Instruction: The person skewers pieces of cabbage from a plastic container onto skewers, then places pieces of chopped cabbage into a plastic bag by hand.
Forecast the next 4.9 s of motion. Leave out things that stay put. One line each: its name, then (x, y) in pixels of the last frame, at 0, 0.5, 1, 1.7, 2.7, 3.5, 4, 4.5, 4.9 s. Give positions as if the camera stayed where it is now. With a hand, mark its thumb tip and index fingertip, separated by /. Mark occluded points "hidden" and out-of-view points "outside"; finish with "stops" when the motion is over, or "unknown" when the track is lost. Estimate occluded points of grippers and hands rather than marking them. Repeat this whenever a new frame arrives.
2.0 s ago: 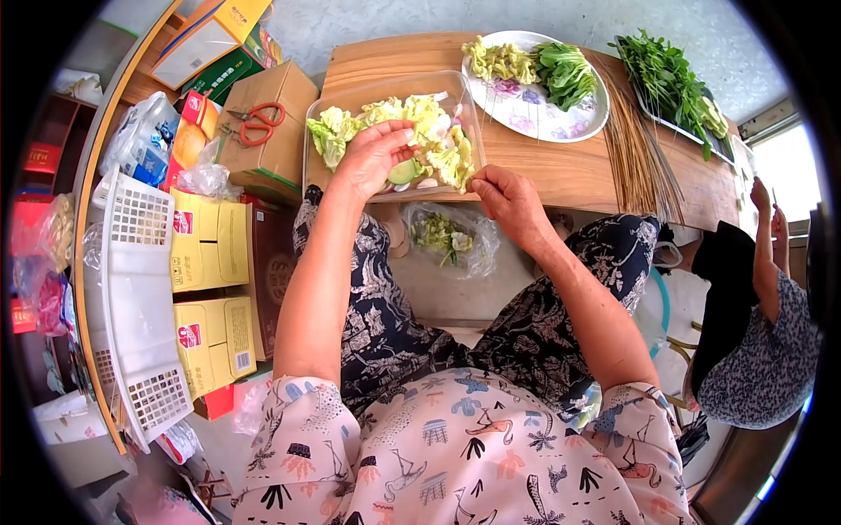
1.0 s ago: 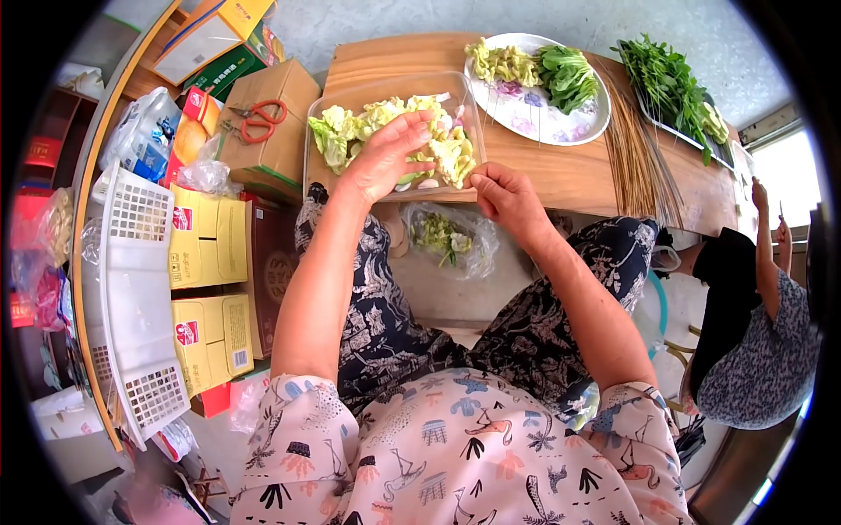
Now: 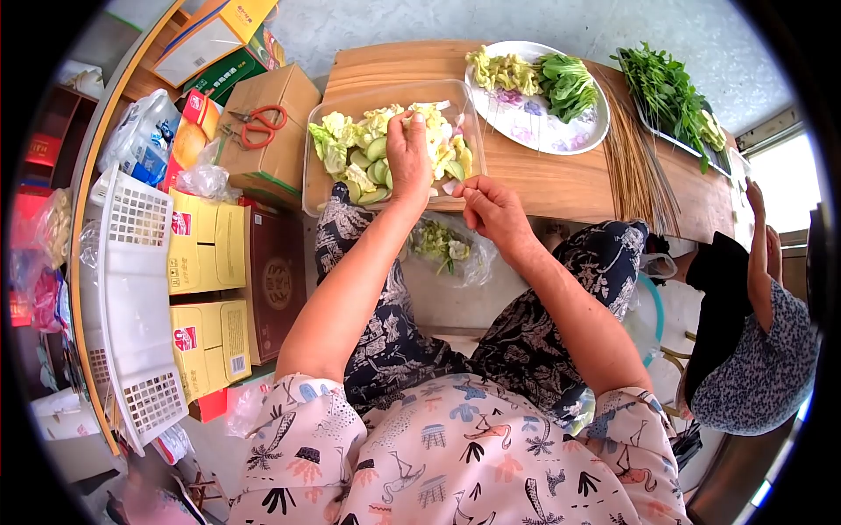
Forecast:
skewer threaded with cabbage: (438, 147) (438, 148) (439, 148) (421, 145) (501, 66) (504, 73) stops
left hand: (417, 116)/(419, 116) (417, 118)/(425, 129) (417, 121)/(424, 130) (389, 114)/(395, 119) (368, 108)/(377, 105) (389, 109)/(399, 106) (413, 113)/(422, 114) (423, 117)/(432, 118) (424, 121)/(432, 122)
right hand: (467, 191)/(458, 198) (465, 191)/(457, 198) (465, 189)/(457, 198) (462, 199)/(460, 204) (520, 90)/(514, 91) (588, 119)/(585, 120) (665, 234)/(666, 235) (659, 233)/(660, 233) (658, 236)/(658, 237)

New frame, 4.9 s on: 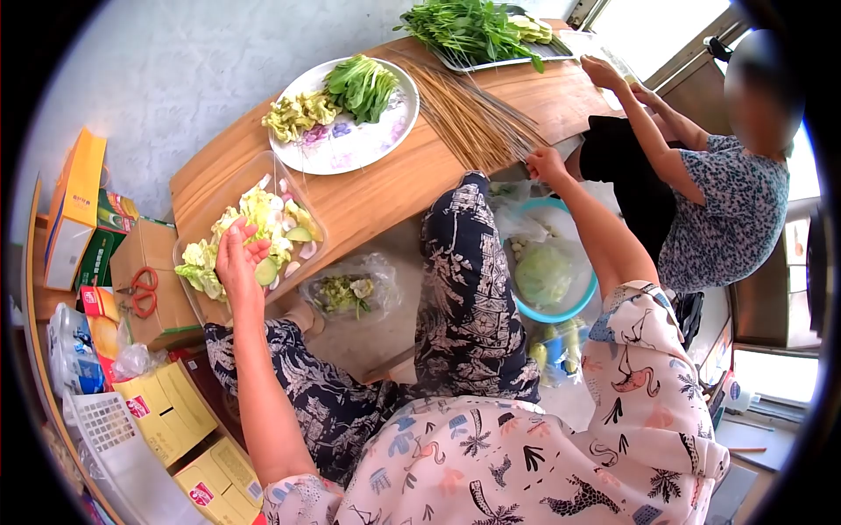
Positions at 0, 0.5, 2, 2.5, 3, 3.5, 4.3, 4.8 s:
bare thin skewer: (497, 131) (499, 126) (298, 297) (294, 247) (310, 245) (303, 246) (312, 256) (308, 251)
left hand: (233, 228)/(245, 220) (245, 226)/(255, 220) (230, 248)/(244, 238) (300, 274)/(307, 279) (238, 235)/(221, 225) (270, 237)/(270, 221) (237, 284)/(234, 280) (227, 266)/(230, 252)
right hand: (527, 160)/(528, 161) (525, 159)/(529, 160) (344, 315)/(354, 319) (291, 235)/(294, 247) (299, 203)/(301, 218) (293, 215)/(295, 228) (298, 220)/(301, 234) (296, 222)/(299, 236)

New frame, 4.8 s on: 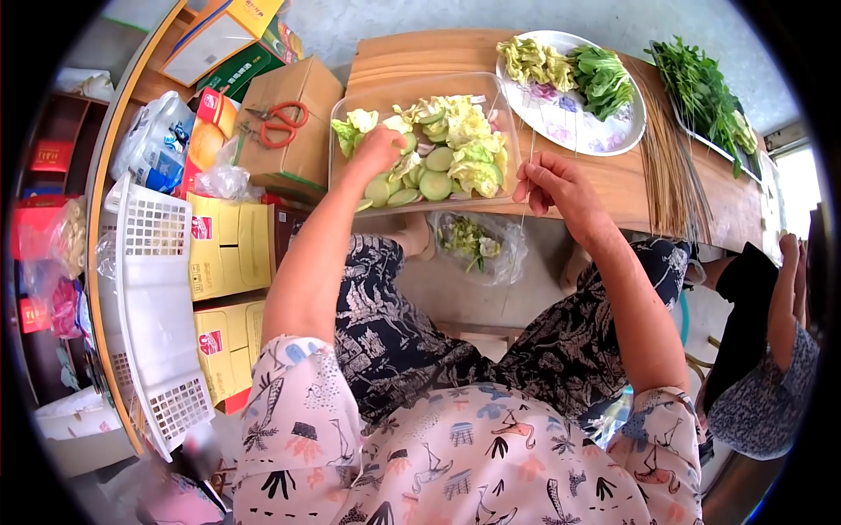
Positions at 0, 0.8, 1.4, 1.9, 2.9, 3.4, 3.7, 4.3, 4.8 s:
bare thin skewer: (526, 199) (536, 198) (530, 197) (550, 203) (561, 214) (563, 220) stops
handful of chopped cabbage: hidden hidden hidden (371, 115) (382, 138) (366, 153) (366, 155) (373, 153) (366, 158)
left hand: (391, 151)/(402, 141) (372, 167)/(373, 159) (433, 123)/(443, 107) (390, 113)/(388, 99) (387, 129)/(377, 118) (348, 152)/(345, 137) (357, 162)/(349, 144) (384, 178)/(379, 145) (356, 152)/(345, 132)
right hand: (531, 166)/(525, 180) (536, 177)/(530, 190) (528, 179)/(525, 192) (550, 182)/(546, 196) (560, 186)/(555, 198) unknown

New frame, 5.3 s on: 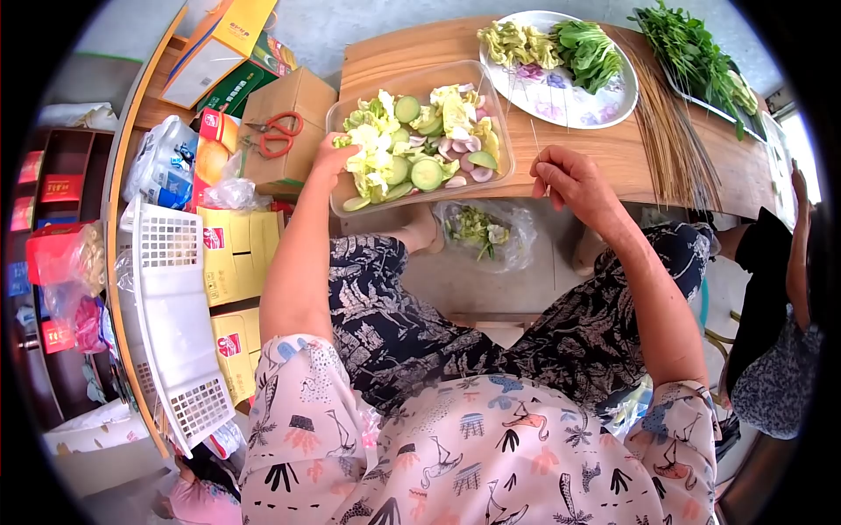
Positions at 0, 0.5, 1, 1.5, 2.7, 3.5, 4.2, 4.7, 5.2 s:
bare thin skewer: (545, 190) (546, 194) (585, 179) (662, 170) (627, 153) stops
handful of chopped cabbage: (364, 155) (340, 165) (373, 164) (346, 168) (447, 265) (468, 259) (502, 228) (517, 235) (499, 244)
left hand: (362, 148)/(351, 138) (332, 154)/(332, 141) (376, 179)/(372, 154) (330, 167)/(331, 155) (433, 257)/(445, 247) (463, 249)/(464, 240) (486, 235)/(487, 230) (502, 239)/(514, 226) (491, 271)/(502, 258)
right hand: (542, 168)/(540, 178) (545, 173)/(543, 182) (592, 143)/(583, 151) (677, 182)/(676, 178) (536, 258)/(539, 252) (524, 256)/(526, 256) (533, 244)/(533, 245) (528, 263)/(530, 264) (533, 252)/(538, 254)

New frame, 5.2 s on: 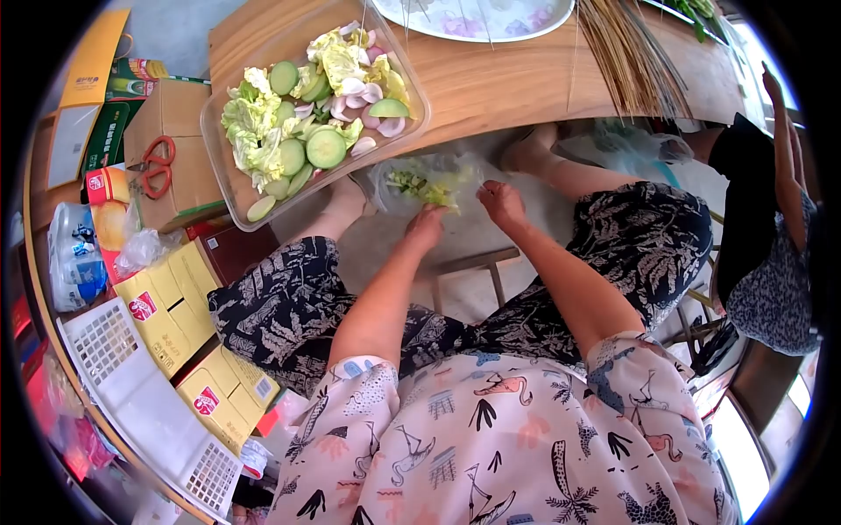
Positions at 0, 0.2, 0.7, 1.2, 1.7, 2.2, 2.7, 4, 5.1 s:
clear plastic bag of vegetable scraps: (427, 184) (425, 190) (459, 239) (490, 263) (478, 261) (472, 255) (469, 266) (465, 292) (405, 274)
handful of chopped cabbage: hidden hidden (338, 64) (342, 59) (308, 99) (325, 57) (299, 112) (249, 157) (249, 142)
left hand: (436, 224)/(445, 206) (440, 220)/(447, 199) (393, 177)/(397, 169) (396, 90)/(381, 78) (319, 99)/(314, 97) (362, 89)/(340, 66) (289, 92)/(293, 84) (227, 147)/(237, 138) (261, 155)/(245, 147)
right hand: (479, 193)/(486, 193) (478, 184)/(479, 187) (502, 167)/(500, 170) (502, 173)/(500, 177) (497, 173)/(495, 177) (498, 173)/(496, 177) (494, 176)/(491, 178) (491, 175)/(489, 177) (495, 182)/(494, 186)

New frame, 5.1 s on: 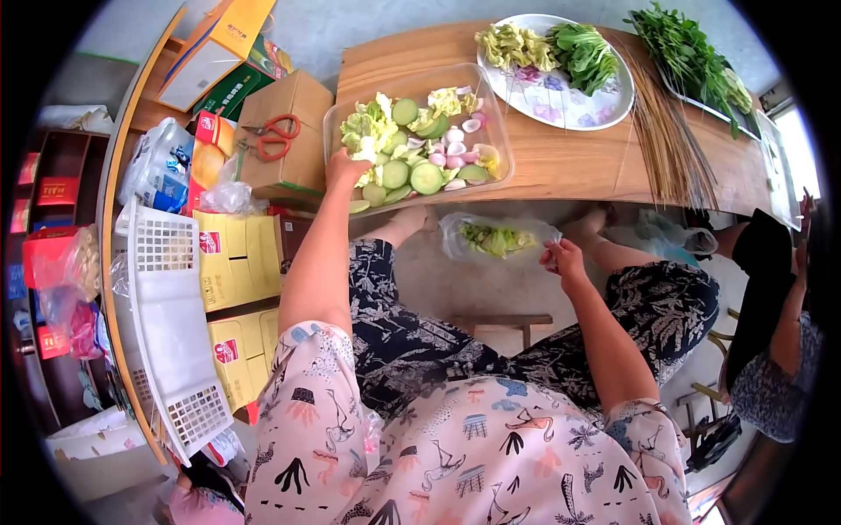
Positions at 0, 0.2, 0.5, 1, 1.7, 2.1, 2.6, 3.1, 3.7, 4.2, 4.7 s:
handful of chopped cabbage: (361, 152) (359, 155) (341, 157) (460, 231) (511, 247) (527, 244) hidden hidden hidden hidden hidden
small clump of cabbage leaves: hidden hidden hidden (368, 173) (368, 173) (368, 173) (368, 173) (359, 168) (347, 175) (364, 117) (367, 119)
left hand: (369, 166)/(356, 155) (365, 166)/(351, 155) (338, 156)/(340, 155) (452, 222)/(474, 219) (505, 229)/(511, 239) (499, 233)/(503, 236) (362, 178)/(359, 172) (361, 167)/(349, 168) (345, 169)/(353, 155) (380, 118)/(346, 110) (387, 120)/(368, 108)
right hand: (548, 243)/(547, 247) (547, 244)/(546, 247) (546, 244)/(544, 248) (544, 244)/(541, 247) (534, 250)/(531, 255) (555, 245)/(554, 247) (553, 247)/(549, 247) stops

